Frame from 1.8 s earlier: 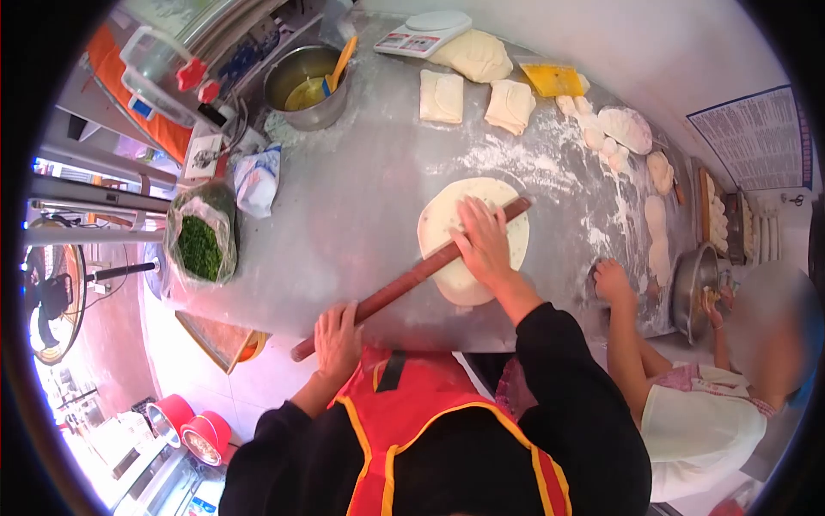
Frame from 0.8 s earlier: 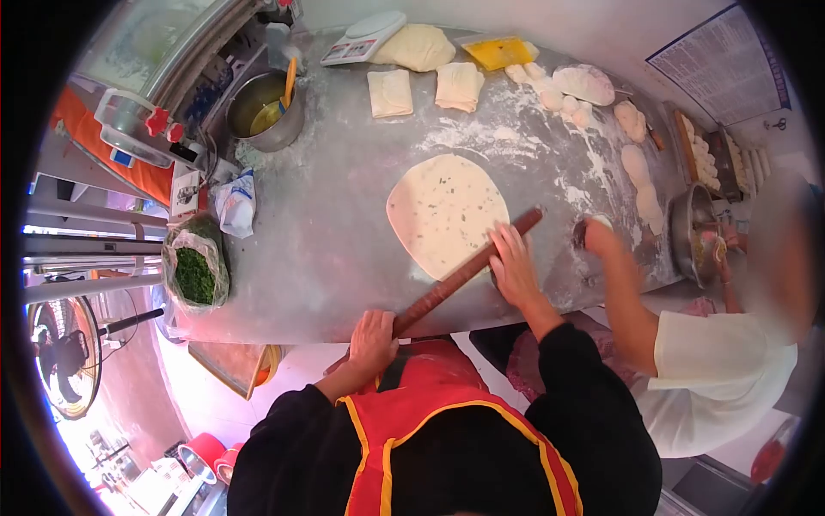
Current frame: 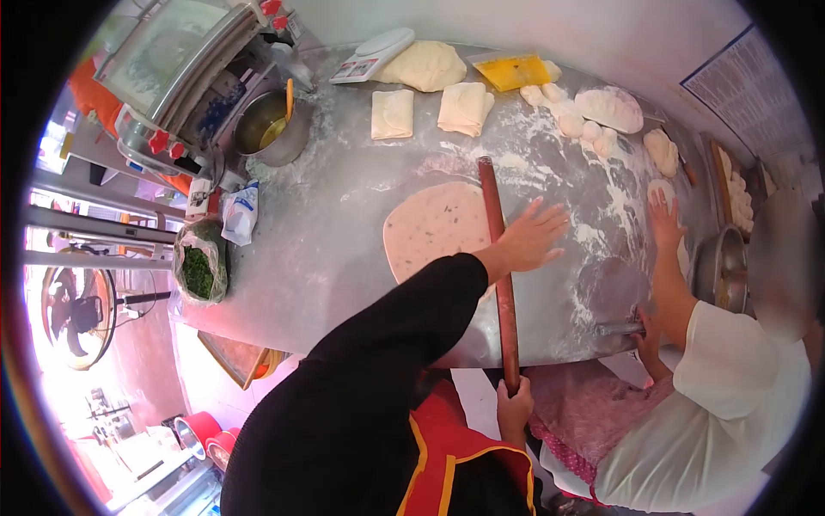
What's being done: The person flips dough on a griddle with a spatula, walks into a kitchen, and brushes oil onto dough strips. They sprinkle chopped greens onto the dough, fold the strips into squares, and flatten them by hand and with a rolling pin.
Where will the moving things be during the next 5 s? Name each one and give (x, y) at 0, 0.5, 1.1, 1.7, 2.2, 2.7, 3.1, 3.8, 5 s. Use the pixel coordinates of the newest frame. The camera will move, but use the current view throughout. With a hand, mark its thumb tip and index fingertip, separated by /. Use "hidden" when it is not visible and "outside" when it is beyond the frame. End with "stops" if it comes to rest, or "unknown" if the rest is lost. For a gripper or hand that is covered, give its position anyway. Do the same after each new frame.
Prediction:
long wooden rolling pin: (503, 277) (365, 222) (306, 223) stops
round flat dough with green flecks: (442, 239) (446, 249) (442, 246) (202, 393) (203, 348) (224, 347) stops
folded dough piece: (464, 107) (464, 107) (464, 107) (464, 107) (464, 107) (464, 107) (464, 107) (420, 152) (392, 262)
left hand: (556, 254)/(561, 221) (381, 270)/(353, 242) (342, 253)/(349, 240) (171, 377)/(171, 374) (188, 338)/(185, 337) (334, 251)/(324, 226) (350, 223)/(335, 201) (348, 223)/(333, 202) (379, 231)/(371, 217)
right hand: (500, 383)/(514, 377) (410, 317)/(420, 293) (425, 245)/(430, 238) (226, 367)/(218, 360) (314, 313)/(312, 298) (493, 167)/(519, 156) (474, 110)/(495, 103) (433, 138)/(449, 122) (408, 232)/(415, 221)

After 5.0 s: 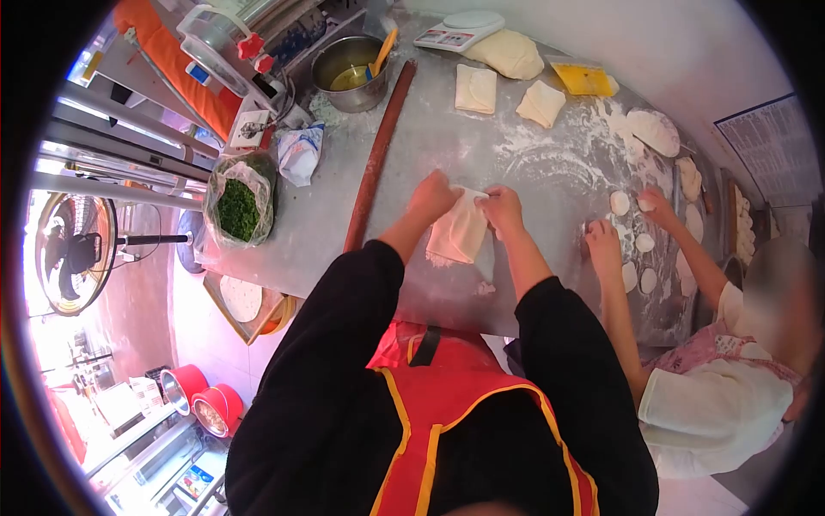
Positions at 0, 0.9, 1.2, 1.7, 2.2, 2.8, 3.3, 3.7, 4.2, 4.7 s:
folded dough piece: (459, 227) (452, 239) (458, 224) (474, 239) (471, 241) (458, 209) (463, 205) (464, 209) (464, 225) (466, 229)
left hand: (456, 195)/(446, 180) (421, 264)/(419, 252) (397, 236)/(394, 228) (468, 218)/(466, 212) (460, 257)/(467, 237) (455, 234)/(462, 208) (476, 213)/(474, 182) (478, 214)/(474, 181) (441, 213)/(429, 188) (462, 226)/(454, 206)
right hand: (480, 201)/(486, 193) (435, 226)/(435, 211) (470, 216)/(485, 222) (487, 223)/(489, 209) (483, 260)/(484, 240) (519, 232)/(497, 234) (500, 196)/(477, 207) (487, 175)/(472, 194) (483, 237)/(492, 225) (471, 222)/(480, 202)

